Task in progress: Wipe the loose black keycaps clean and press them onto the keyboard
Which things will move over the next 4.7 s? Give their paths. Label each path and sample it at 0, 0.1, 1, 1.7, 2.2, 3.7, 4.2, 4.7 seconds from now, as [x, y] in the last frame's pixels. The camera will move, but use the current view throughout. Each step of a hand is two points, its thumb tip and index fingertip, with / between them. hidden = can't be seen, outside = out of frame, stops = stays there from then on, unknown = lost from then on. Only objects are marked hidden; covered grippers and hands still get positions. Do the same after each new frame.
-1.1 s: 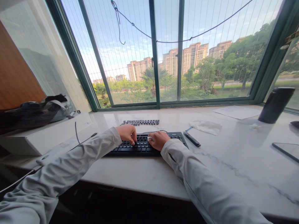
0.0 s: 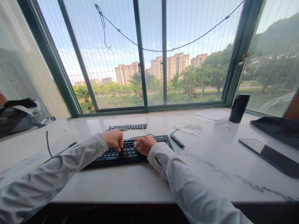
white cleaning wipe: [136, 144] [136, 144] [136, 145] [126, 153] [126, 154] [124, 155] [126, 153] [144, 138]
left hand: [120, 152]/[123, 149] [120, 152]/[123, 149] [122, 151]/[122, 148] [121, 151]/[120, 147] [121, 151]/[120, 148] [121, 151]/[120, 148] [120, 150]/[119, 147] [126, 132]/[125, 131]
right hand: [137, 144]/[137, 145] [137, 144]/[137, 145] [137, 144]/[137, 144] [129, 153]/[123, 147] [128, 154]/[123, 151] [125, 154]/[127, 152] [127, 152]/[127, 150] [144, 136]/[146, 138]

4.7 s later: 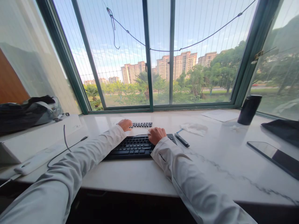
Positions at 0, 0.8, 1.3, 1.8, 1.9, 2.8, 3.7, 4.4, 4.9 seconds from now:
white cleaning wipe: [149, 136] [148, 134] [155, 126] [147, 129] [147, 130] [146, 135] [146, 136] [146, 135] [148, 133]
black keycap: hidden hidden [141, 122] [143, 128] [143, 128] hidden hidden hidden [143, 129]
left hand: [132, 129]/[131, 129] [132, 127]/[131, 129] [141, 124]/[139, 126] [143, 130]/[142, 132] [143, 131]/[142, 132] [146, 133]/[146, 130] [145, 134]/[143, 131] [144, 132]/[145, 126] [144, 131]/[144, 126]
right hand: [150, 134]/[151, 136] [149, 133]/[149, 132] [151, 124]/[154, 125] [147, 123]/[146, 128] unknown

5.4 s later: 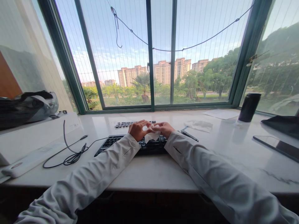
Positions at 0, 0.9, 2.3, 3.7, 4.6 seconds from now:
white cleaning wipe: [152, 134] [152, 134] [154, 129] [152, 130] [151, 128]
left hand: [154, 130]/[152, 126] [153, 130]/[150, 127] [152, 125]/[151, 122] [151, 126]/[151, 121] [150, 124]/[149, 123]
right hand: [151, 129]/[150, 128] [153, 127]/[152, 126] [155, 122]/[155, 122] [151, 124]/[152, 125] [151, 124]/[150, 124]

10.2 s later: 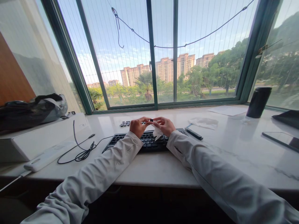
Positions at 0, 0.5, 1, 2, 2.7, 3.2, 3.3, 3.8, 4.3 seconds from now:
white cleaning wipe: [157, 133] [158, 132] [158, 131] [159, 131] [158, 130] [160, 131] [160, 131] [160, 130] [157, 127]
left hand: [153, 122]/[151, 119] [152, 122]/[153, 117] [153, 122]/[153, 119] [154, 123]/[151, 120] [153, 123]/[153, 120] [153, 122]/[153, 119] [153, 122]/[153, 119] [154, 123]/[152, 121] [147, 125]/[146, 121]

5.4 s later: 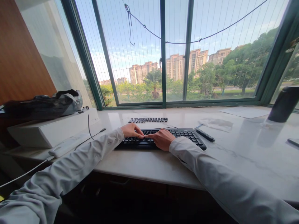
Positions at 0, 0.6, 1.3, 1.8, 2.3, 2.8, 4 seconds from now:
left hand: [144, 138]/[144, 136] [144, 137]/[143, 136] [144, 138]/[144, 137] [144, 139]/[143, 136] [143, 140]/[144, 137] [145, 122]/[144, 120] [163, 125]/[163, 124]
right hand: [154, 138]/[146, 133] [154, 139]/[146, 135] [154, 138]/[146, 135] [154, 139]/[146, 135] [154, 140]/[146, 136] [160, 127]/[156, 122] [165, 119]/[163, 119]

